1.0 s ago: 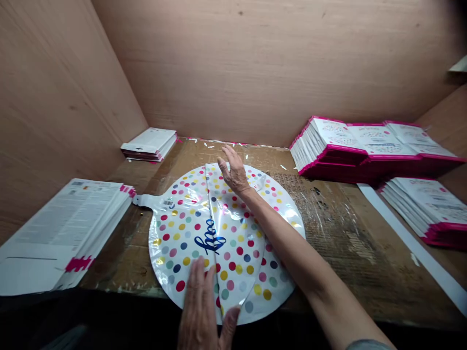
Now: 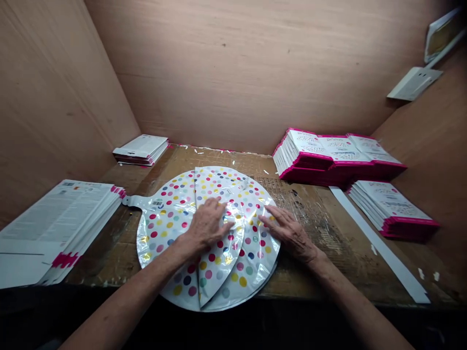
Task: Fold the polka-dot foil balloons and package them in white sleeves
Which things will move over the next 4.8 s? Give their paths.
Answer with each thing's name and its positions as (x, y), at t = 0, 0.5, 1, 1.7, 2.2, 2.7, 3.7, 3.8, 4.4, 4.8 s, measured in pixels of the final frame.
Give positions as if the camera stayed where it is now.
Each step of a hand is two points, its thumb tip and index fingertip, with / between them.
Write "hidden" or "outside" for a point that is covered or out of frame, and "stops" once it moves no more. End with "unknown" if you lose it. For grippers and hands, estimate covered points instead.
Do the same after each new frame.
polka-dot foil balloon: (235, 233) (221, 182) (224, 192) (230, 195) (214, 216) (207, 255) (190, 242) (190, 251) (208, 224) (198, 245)
left hand: (231, 223)/(224, 206) (204, 205)/(201, 215) (200, 207)/(189, 192) (208, 194)/(196, 184) (229, 223)/(227, 224) (173, 256)/(185, 238) (165, 240)/(186, 227) (172, 248)/(198, 241) (194, 223)/(187, 220) (187, 221)/(184, 219)
right hand: (271, 228)/(261, 218) (244, 177)/(250, 184) (255, 185)/(261, 191) unknown

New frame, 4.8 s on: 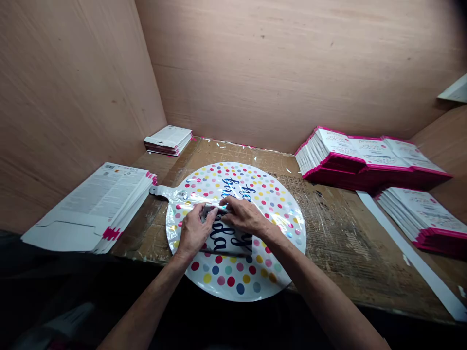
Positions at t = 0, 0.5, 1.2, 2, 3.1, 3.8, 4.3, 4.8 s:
polka-dot foil balloon: (226, 233) (239, 246) (275, 254) (232, 266) (238, 240) (233, 258) (228, 241) (234, 249)
white printed sleeve: (88, 206) (94, 206) (205, 234) (194, 217) (216, 188) (222, 203) (230, 196) (237, 208)
left hand: (218, 209)/(213, 207) (125, 213)/(116, 213) (229, 213)/(214, 220) (199, 237)/(201, 241) (231, 224)/(198, 193) (195, 211)/(234, 204) (204, 201)/(228, 192) (229, 201)/(246, 205)
right hand: (223, 216)/(222, 209) (234, 225)/(240, 233) (274, 232)/(270, 234) (224, 244)/(229, 246) (249, 208)/(247, 217) (242, 268)/(229, 254) (232, 248)/(223, 230) (228, 226)/(220, 219)

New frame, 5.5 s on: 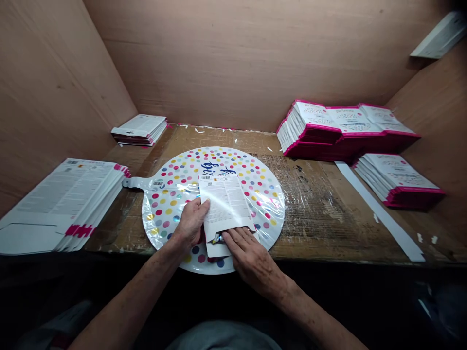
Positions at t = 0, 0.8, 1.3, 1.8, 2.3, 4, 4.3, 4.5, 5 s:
white printed sleeve: (225, 209) (236, 215) (238, 219) (243, 221) (240, 220) (157, 140) (139, 128) (137, 124) (137, 124)
polka-dot foil balloon: (204, 197) (204, 197) (204, 197) (204, 197) (204, 197) (204, 197) (204, 197) (212, 202) (216, 206)
left hand: (218, 198)/(216, 199) (223, 201)/(217, 186) (243, 222)/(247, 211) (246, 223)/(247, 209) (243, 268)/(242, 251) (137, 143)/(135, 144) (130, 134)/(131, 136) (148, 206)/(139, 219) (149, 211)/(147, 223)
right hand: (230, 251)/(219, 236) (253, 258)/(245, 250) (249, 241)/(248, 239) (265, 276)/(280, 274) (262, 264)/(255, 253) (164, 287)/(160, 280) unknown

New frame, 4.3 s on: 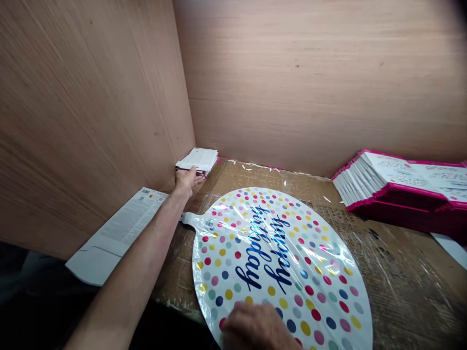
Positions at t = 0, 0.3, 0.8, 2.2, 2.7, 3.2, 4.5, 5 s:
polka-dot foil balloon: (277, 261) (276, 266) (281, 272) (293, 266) (273, 267) (273, 262) (305, 272) (310, 263)
left hand: (197, 170)/(198, 172) (202, 249)/(191, 260) (204, 256)/(199, 269) (264, 221)/(263, 219) unknown

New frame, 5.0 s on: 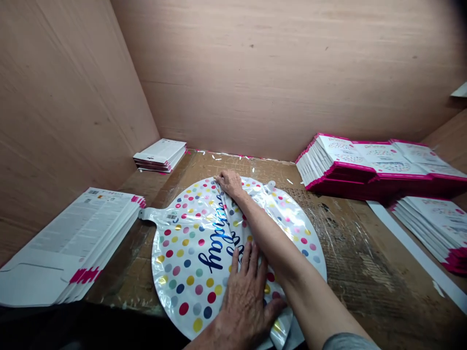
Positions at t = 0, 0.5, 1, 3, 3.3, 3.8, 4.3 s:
polka-dot foil balloon: (270, 243) (265, 250) (263, 249) (225, 233) (225, 222) (225, 219) (237, 251)
left hand: (285, 307)/(271, 257) (231, 236)/(219, 257) (248, 290)/(232, 306) unknown
right hand: (215, 175)/(218, 176) (287, 197)/(285, 196) (291, 203)/(286, 200) (259, 240)/(262, 253) (261, 220)/(263, 228) (249, 228)/(253, 214) (230, 321)/(227, 290)

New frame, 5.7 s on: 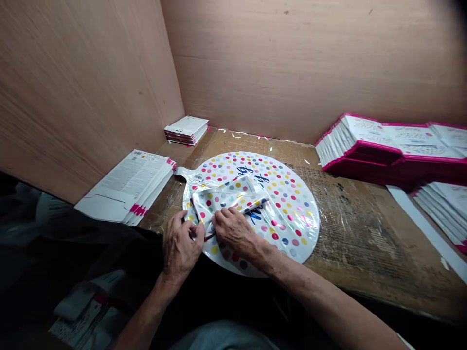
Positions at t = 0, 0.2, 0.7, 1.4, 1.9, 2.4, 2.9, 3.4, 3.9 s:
polka-dot foil balloon: (226, 202) (224, 217) (228, 203) (227, 218) (253, 235) (275, 229) (255, 242) (248, 241) (251, 234)
white printed sleeve: (124, 185) (124, 185) (124, 185) (124, 185) (124, 183) (197, 181) (226, 201) (219, 192) (233, 184)
left hand: (198, 223)/(196, 230) (202, 218)/(222, 214) (215, 209)/(210, 203) (215, 197)/(207, 190) (148, 191)/(141, 191) (204, 189)/(200, 194) (224, 223)/(223, 217) (217, 212)/(218, 218) (225, 204)/(225, 210)
right hand: (218, 228)/(217, 226) (237, 245)/(224, 239) (246, 199)/(251, 209) (227, 203)/(227, 196) (246, 213)/(253, 221) (275, 207)/(277, 216) (256, 221)/(261, 229) (246, 219)/(254, 211) (248, 208)/(253, 211)

